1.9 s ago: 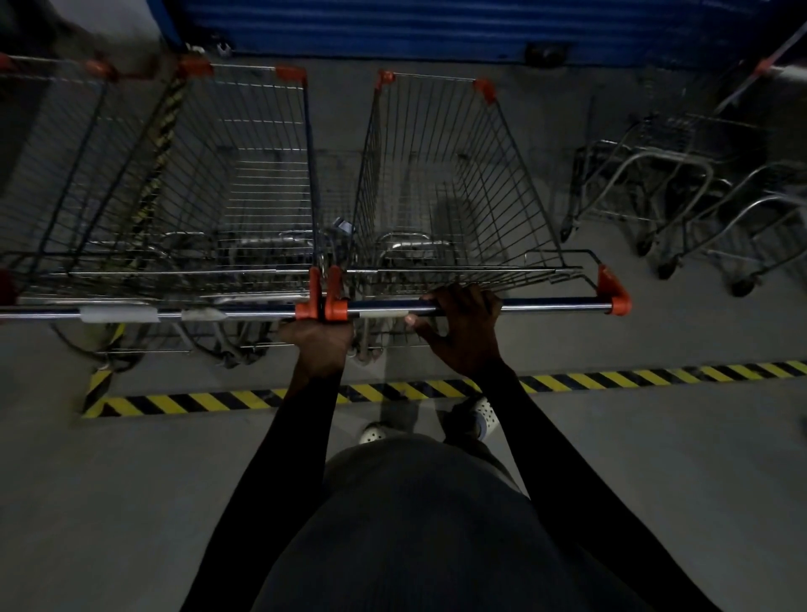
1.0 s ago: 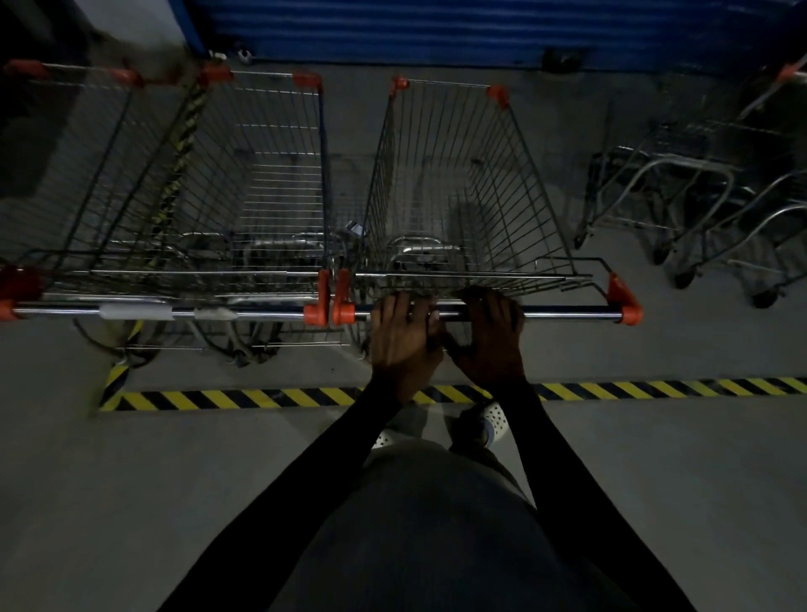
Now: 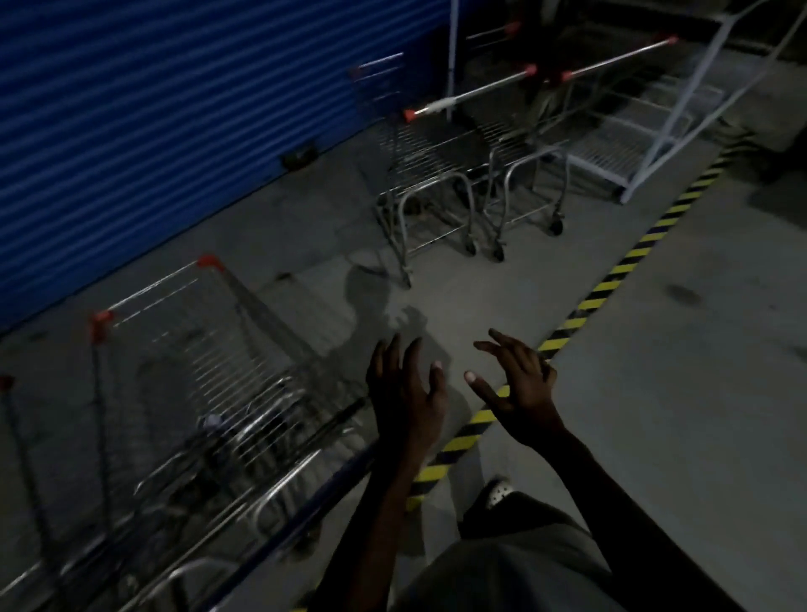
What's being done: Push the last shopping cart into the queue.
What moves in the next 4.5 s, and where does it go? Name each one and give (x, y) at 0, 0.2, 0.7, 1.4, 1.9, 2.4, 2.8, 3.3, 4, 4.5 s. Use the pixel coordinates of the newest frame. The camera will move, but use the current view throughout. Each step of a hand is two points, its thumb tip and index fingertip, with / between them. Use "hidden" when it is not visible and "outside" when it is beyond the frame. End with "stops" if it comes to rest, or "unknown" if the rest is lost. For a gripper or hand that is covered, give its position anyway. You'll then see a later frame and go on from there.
wire shopping cart with white tape on its handle: (426, 151) (426, 151) (426, 151) (434, 58) (438, 63) (418, 74) (387, 98) (340, 93) (302, 107) (312, 141)
left hand: (434, 362)/(416, 343) (478, 318)/(464, 302) (485, 217)/(484, 223) (458, 92)/(449, 93) (432, 109)/(420, 123) (424, 125)/(410, 141) (393, 155)/(378, 173) (341, 140)/(326, 163) (299, 157)/(285, 173) (315, 197)/(299, 217)
right hand: (469, 373)/(475, 344) (515, 309)/(519, 288) (505, 229)/(503, 223) (479, 110)/(477, 121) (477, 89)/(479, 85) (464, 100)/(469, 110) (436, 135)/(442, 138) (379, 121)/(387, 127) (340, 130)/(347, 133) (360, 170)/(367, 173)

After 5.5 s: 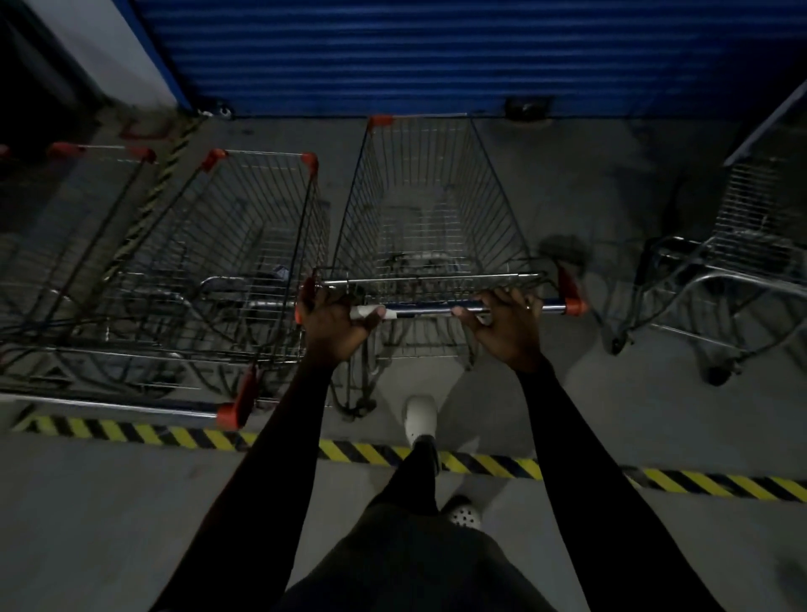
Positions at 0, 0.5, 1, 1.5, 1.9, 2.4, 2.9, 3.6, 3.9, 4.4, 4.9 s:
wire shopping cart with white tape on its handle: (426, 227) (430, 257) (429, 291) (425, 319) (423, 329) (423, 320) (425, 319) (419, 334) stops
left hand: (378, 304)/(352, 305) (387, 341)/(359, 342) (385, 385)/(358, 382) (370, 415)/(344, 410) (365, 426)/(339, 418) (356, 415)/(340, 403) (353, 419)/(358, 400) (311, 467)/(323, 453) (236, 403)/(258, 375) (242, 396)/(251, 383) (235, 397)/(246, 388)
right hand: (459, 307)/(476, 305) (470, 339)/(492, 336) (474, 380)/(498, 378) (465, 418)/(492, 416) (461, 429)/(489, 425) (459, 420)/(488, 415) (458, 417)/(486, 415) (457, 430)/(487, 428) stops

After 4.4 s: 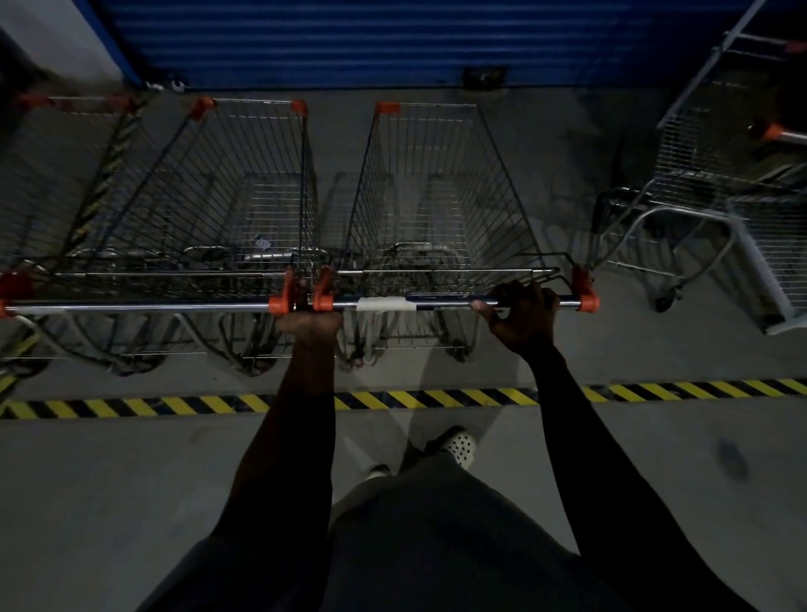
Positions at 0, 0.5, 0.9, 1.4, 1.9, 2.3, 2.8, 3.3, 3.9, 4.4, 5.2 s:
wire shopping cart with white tape on its handle: (439, 217) (439, 218) (438, 217) (440, 216) (437, 218) (437, 217) (368, 246) stops
wire shopping cart with plain chrome handle and red caps: (704, 167) (704, 167) (704, 167) (704, 167) (704, 167) (704, 167) (704, 167) (704, 167) (704, 167) (704, 167) outside
left hand: (284, 294)/(298, 273) (280, 294)/(295, 277) (274, 296)/(297, 271) (344, 290)/(346, 290) (432, 305)/(432, 297) (434, 304)/(432, 297) (494, 301)/(485, 282) (714, 283)/(715, 264) outside outside outside
right hand: (477, 300)/(495, 303) (477, 300)/(496, 304) (477, 302)/(496, 303) (478, 300)/(500, 304) (478, 301)/(498, 304) (478, 298)/(493, 301) (534, 299)/(544, 290) (728, 288)/(731, 285) outside outside outside

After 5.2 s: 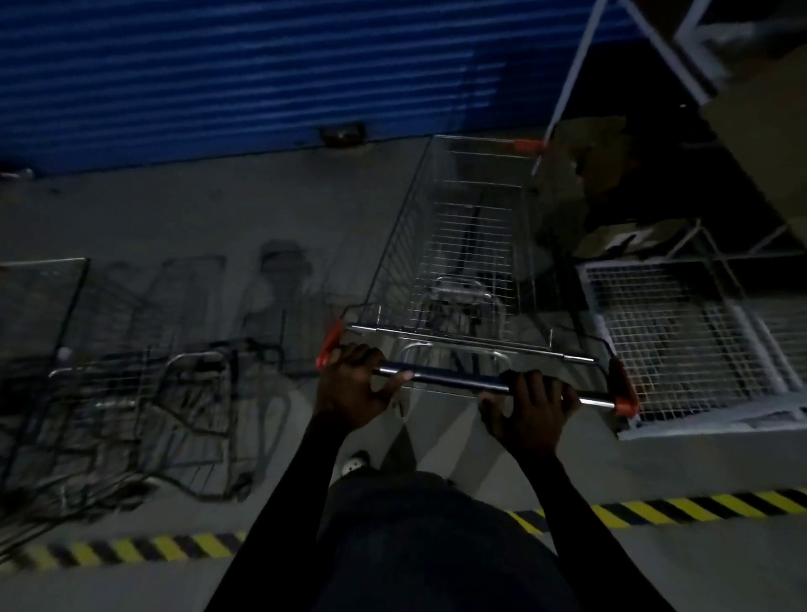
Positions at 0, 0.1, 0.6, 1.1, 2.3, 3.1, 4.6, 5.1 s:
wire shopping cart with plain chrome handle and red caps: (467, 271) (462, 271) (418, 223) (328, 162) (158, 290) (96, 464) (48, 562) (45, 563)
left hand: (403, 366)/(378, 372) (399, 373)/(372, 376) (364, 309)/(336, 315) (289, 229)/(268, 241) (107, 388)/(98, 367) (50, 590)/(51, 554) outside unknown
right hand: (489, 387)/(512, 385) (485, 392)/(510, 389) (438, 323)/(462, 318) (353, 231)/(379, 229) (176, 376)/(234, 357) (145, 578)/(205, 547) outside outside

